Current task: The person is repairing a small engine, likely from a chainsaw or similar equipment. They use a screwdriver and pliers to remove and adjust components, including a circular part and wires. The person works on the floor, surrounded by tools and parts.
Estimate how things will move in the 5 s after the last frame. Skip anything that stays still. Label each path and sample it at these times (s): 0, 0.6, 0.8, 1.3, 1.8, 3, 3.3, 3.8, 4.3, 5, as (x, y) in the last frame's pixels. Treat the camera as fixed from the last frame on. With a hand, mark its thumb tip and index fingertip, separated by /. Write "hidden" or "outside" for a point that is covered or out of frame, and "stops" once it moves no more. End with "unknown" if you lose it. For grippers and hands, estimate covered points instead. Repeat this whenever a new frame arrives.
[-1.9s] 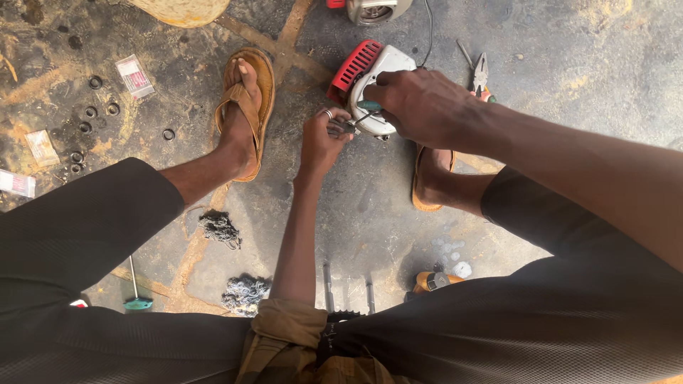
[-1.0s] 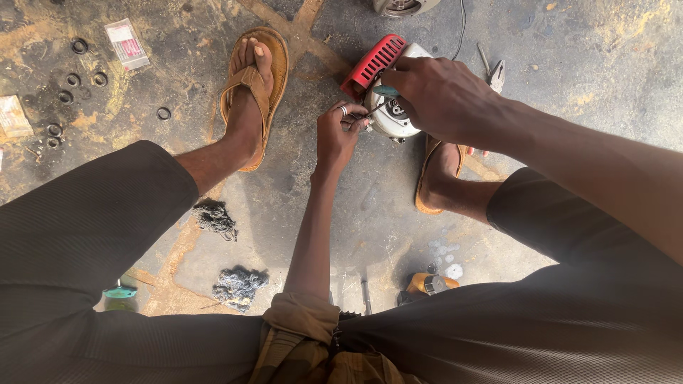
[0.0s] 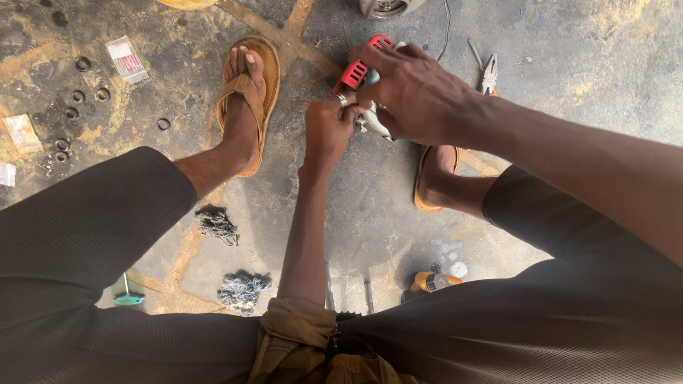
teal T-handle screwdriver: (369, 80) (362, 74) (363, 72) (383, 98) (386, 104) (373, 104) (376, 104) (378, 108) (379, 100) (380, 87)
left hand: (363, 106)/(366, 101) (361, 100)/(366, 88) (358, 102)/(364, 87) (370, 109)/(368, 102) (372, 112)/(378, 103) (373, 112)/(373, 97) (367, 110)/(370, 103) (377, 116)/(380, 107) (383, 119)/(369, 104) (367, 127)/(362, 109)
right hand: (379, 114)/(353, 100) (390, 115)/(362, 96) (393, 118)/(368, 99) (385, 105)/(364, 79) (395, 107)/(369, 104) (385, 110)/(357, 58) (383, 111)/(358, 61) (387, 122)/(365, 81) (388, 140)/(350, 100) (383, 93)/(358, 75)

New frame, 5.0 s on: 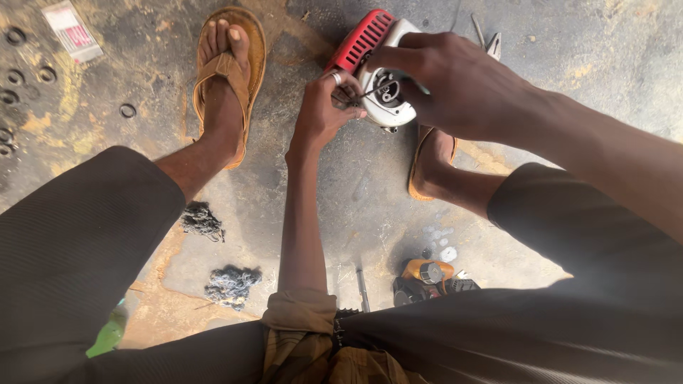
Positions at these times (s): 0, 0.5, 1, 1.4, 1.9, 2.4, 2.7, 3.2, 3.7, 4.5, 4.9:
small engine with red cover: (382, 70) (373, 62) (358, 46) (356, 48) (357, 44) (360, 45) (363, 42) (365, 44) (364, 41) (368, 40) (372, 43)
teal T-handle screwdriver: (393, 83) (408, 47) (405, 22) (413, 14) (405, 13) (397, 29) (399, 36) (390, 44) (378, 36) (373, 35) (386, 41)
left hand: (366, 116)/(361, 96) (372, 108)/(358, 73) (381, 88)/(356, 59) (382, 90)/(358, 62) (383, 89)/(359, 61) (385, 91)/(359, 60) (386, 92)/(361, 56) (383, 96)/(365, 57) (379, 83)/(359, 45) (378, 81)/(352, 67) (374, 86)/(353, 71)
right hand: (396, 91)/(367, 68) (409, 55)/(390, 15) (408, 30)/outside (419, 21)/outside (409, 20)/outside (409, 37)/(395, 23) (419, 47)/(393, 38) (422, 64)/(402, 48) (404, 53)/(386, 24) (395, 37)/(391, 36) (402, 58)/(398, 49)

